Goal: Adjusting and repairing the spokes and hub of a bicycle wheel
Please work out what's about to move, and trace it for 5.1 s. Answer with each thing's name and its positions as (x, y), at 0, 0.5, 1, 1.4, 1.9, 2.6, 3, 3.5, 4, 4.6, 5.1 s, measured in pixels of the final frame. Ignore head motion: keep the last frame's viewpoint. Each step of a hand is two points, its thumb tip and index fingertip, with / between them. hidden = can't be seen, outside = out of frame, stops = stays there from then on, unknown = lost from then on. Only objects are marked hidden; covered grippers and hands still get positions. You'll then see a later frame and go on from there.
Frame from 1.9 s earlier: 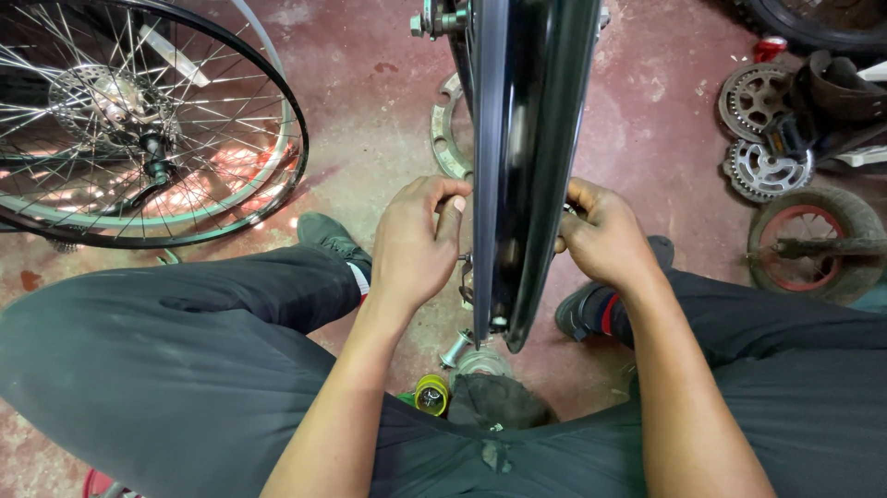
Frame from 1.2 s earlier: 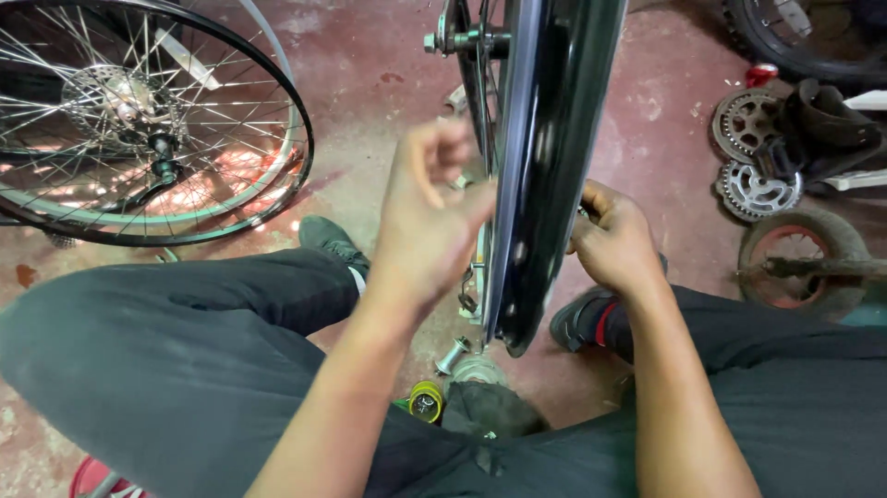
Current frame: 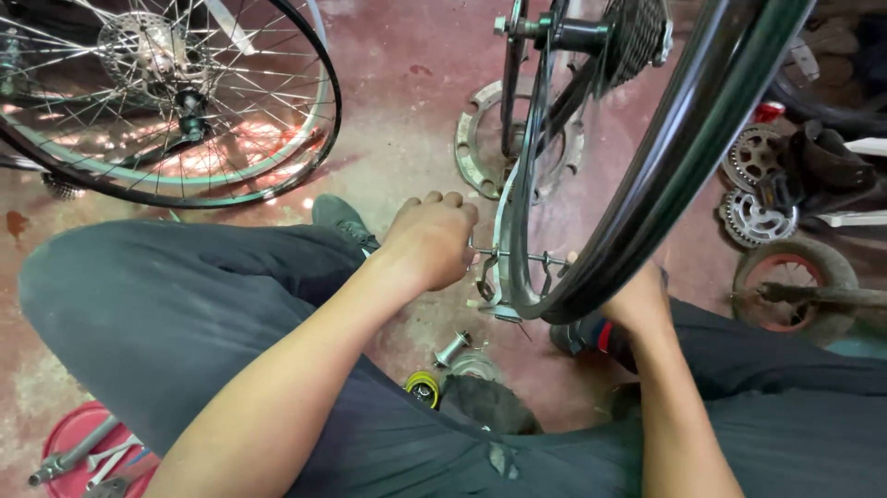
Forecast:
right hand: (572, 264)/(564, 255) (568, 253)/(560, 246) (569, 262)/(562, 255) (570, 262)/(562, 257) (573, 264)/(567, 259) (581, 265)/(576, 261) (583, 267)/(577, 264) (585, 269)/(581, 268) (584, 271)/(581, 272) stops

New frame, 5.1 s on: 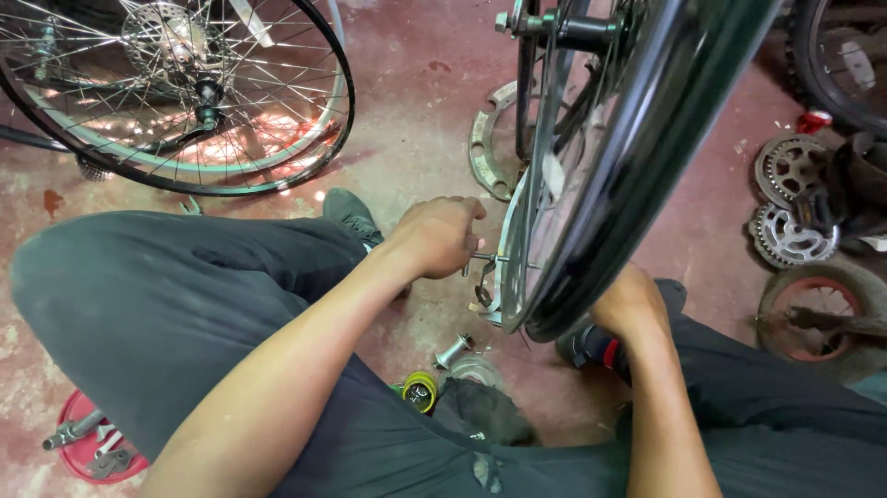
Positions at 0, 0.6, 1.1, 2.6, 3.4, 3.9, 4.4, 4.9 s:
left hand: (473, 241)/(474, 219) (471, 236)/(471, 230) (465, 263)/(462, 235) (483, 231)/(472, 224) (491, 251)/(489, 248) (493, 262)/(495, 251) (484, 268)/(487, 249) (481, 266)/(475, 257)
right hand: (590, 285)/(590, 290) (590, 283)/(583, 288) (584, 289)/(577, 285) (572, 283)/(576, 281) (572, 280)/(574, 280) (570, 280)/(574, 280) (571, 282)/(575, 280) (576, 285)/(577, 282)

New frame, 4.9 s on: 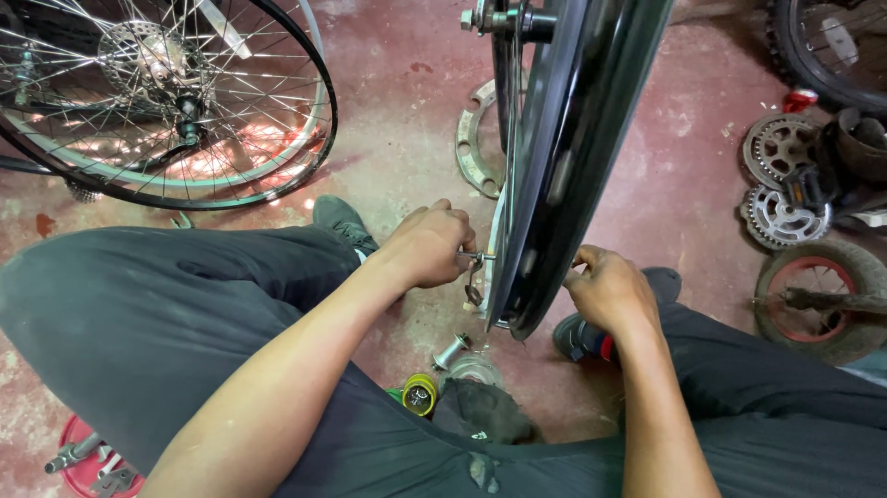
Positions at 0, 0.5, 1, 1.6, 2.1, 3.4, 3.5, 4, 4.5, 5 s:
black bicycle wheel with cassette: (560, 138) (560, 138) (560, 138) (560, 138) (560, 138) (601, 130) (599, 131) (600, 122) (615, 121) (632, 115)
left hand: (471, 265)/(464, 257) (470, 265)/(465, 249) (469, 265)/(463, 247) (471, 235)/(475, 225) (482, 265)/(487, 256) (491, 261)/(492, 257) (491, 246)/(496, 235) (500, 173)/(511, 161) (516, 210)/(496, 196) (493, 227)/(482, 217)
right hand: (565, 279)/(567, 276) (567, 279)/(565, 276) (563, 283)/(561, 282) (572, 286)/(572, 278) (587, 283)/(589, 286) (587, 269)/(591, 268) stops

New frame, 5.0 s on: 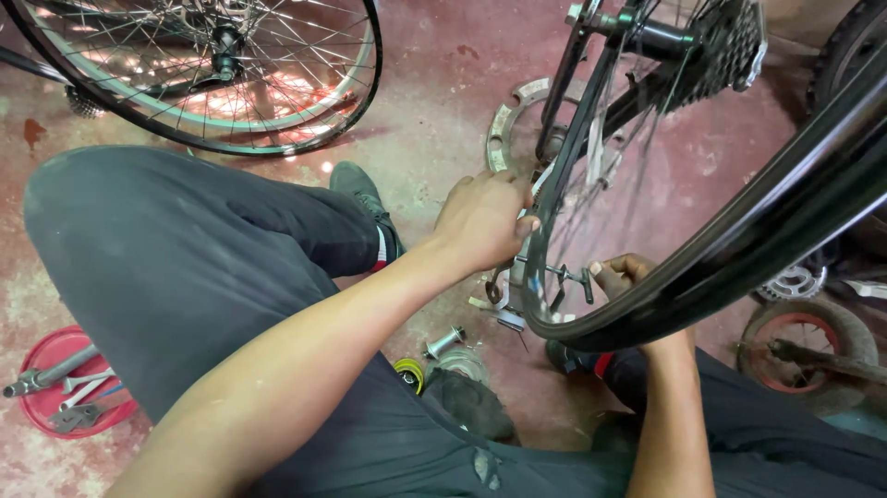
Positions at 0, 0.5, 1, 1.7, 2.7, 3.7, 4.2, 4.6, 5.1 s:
left hand: (530, 221)/(520, 208) (527, 225)/(516, 214) (523, 232)/(514, 221) (490, 238)/(485, 234) (500, 226)/(499, 231) (586, 169)/(576, 151) (528, 224)/(515, 198) (522, 221)/(513, 208) (519, 229)/(513, 221)

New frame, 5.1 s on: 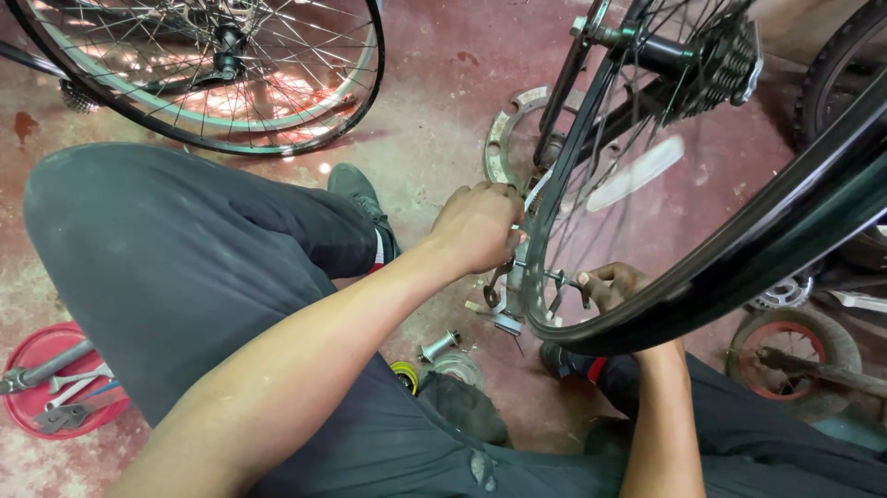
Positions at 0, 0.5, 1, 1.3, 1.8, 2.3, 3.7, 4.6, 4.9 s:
left hand: (517, 234)/(511, 226) (518, 239)/(513, 231) (515, 261)/(514, 256) (513, 266)/(515, 255) (506, 269)/(514, 245) (519, 238)/(528, 225) (603, 209)/(585, 198) (541, 199)/(542, 195) (548, 196)/(553, 200)
right hand: (586, 283)/(590, 290) (586, 283)/(587, 283) (591, 284)/(590, 284) (587, 286)/(589, 290) (590, 285)/(589, 286) (588, 286)/(590, 285) (609, 265)/(613, 273) (607, 265)/(610, 268) (603, 264)/(607, 267)

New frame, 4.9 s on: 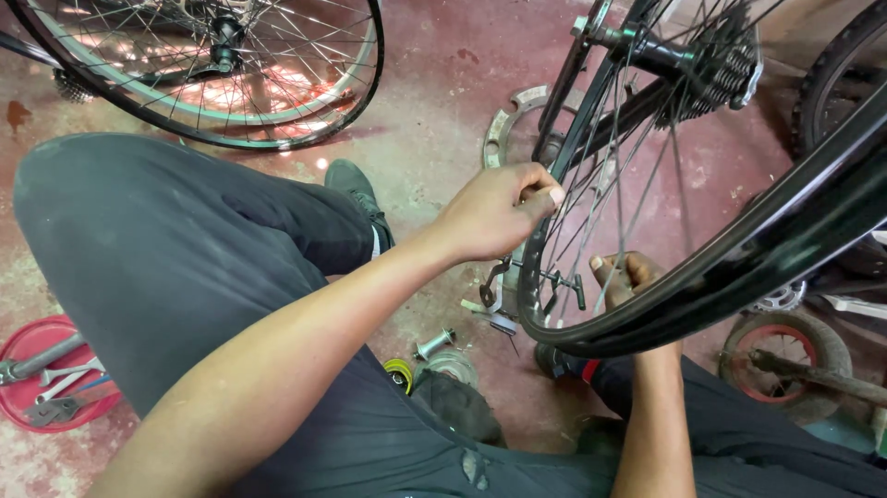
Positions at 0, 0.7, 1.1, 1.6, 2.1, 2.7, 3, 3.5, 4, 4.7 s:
black bicycle wheel with cassette: (704, 145) (703, 144) (704, 144) (700, 144) (692, 140) (699, 146) (691, 147) (679, 147) (684, 146) (673, 145)
small round metal spoke wrench: hidden hidden hidden hidden hidden (701, 239) (664, 248) (613, 260) (627, 254) (618, 256)
left hand: (549, 199)/(554, 204) (569, 203)/(570, 231) (572, 172)/(569, 199) (587, 193)/(581, 185) (584, 194)/(571, 197) (562, 209)/(556, 211) (556, 213)/(555, 214) (563, 215)/(554, 216) (545, 211)/(546, 204) (560, 210)/(554, 212)
right hand: (601, 268)/(605, 271) (599, 267)/(605, 274) (607, 267)/(606, 271) (598, 266)/(603, 269) (595, 261)/(601, 262) (674, 258)/(688, 206) (616, 242)/(612, 245) (631, 233)/(603, 235) (617, 244)/(605, 239) (598, 250)/(593, 247)

